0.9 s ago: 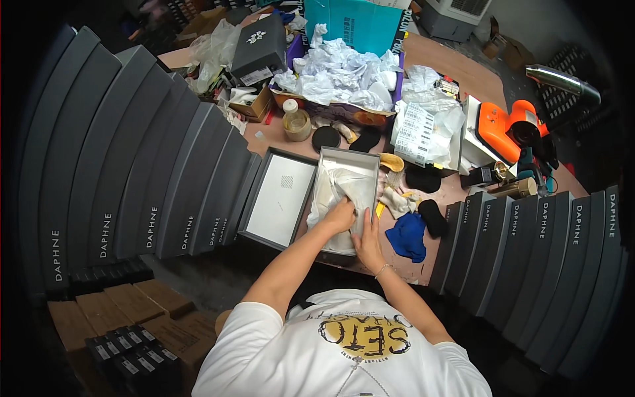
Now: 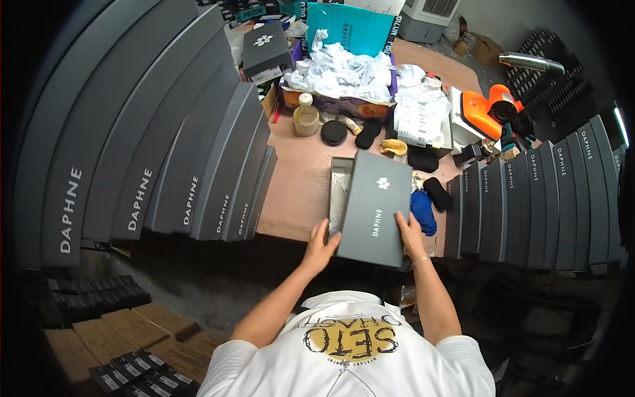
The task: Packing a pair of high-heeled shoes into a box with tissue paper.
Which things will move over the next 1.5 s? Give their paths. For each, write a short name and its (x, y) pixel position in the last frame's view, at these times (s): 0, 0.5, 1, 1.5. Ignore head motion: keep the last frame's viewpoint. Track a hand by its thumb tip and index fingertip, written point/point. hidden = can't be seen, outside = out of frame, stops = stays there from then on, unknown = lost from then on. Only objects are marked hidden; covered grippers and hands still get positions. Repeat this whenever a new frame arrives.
gray DAPHNE shoebox lid: (377, 209) (349, 207) (335, 236) (276, 373)
gray shoebox base: (349, 206) (350, 217) (365, 258) (315, 371)
left hand: (335, 232)/(329, 223) (328, 225)/(333, 224) (315, 271)/(341, 263) outside/(301, 388)
right hand: (398, 210)/(396, 208) (385, 202)/(377, 207) (387, 213)/(373, 212) (303, 327)/(295, 322)

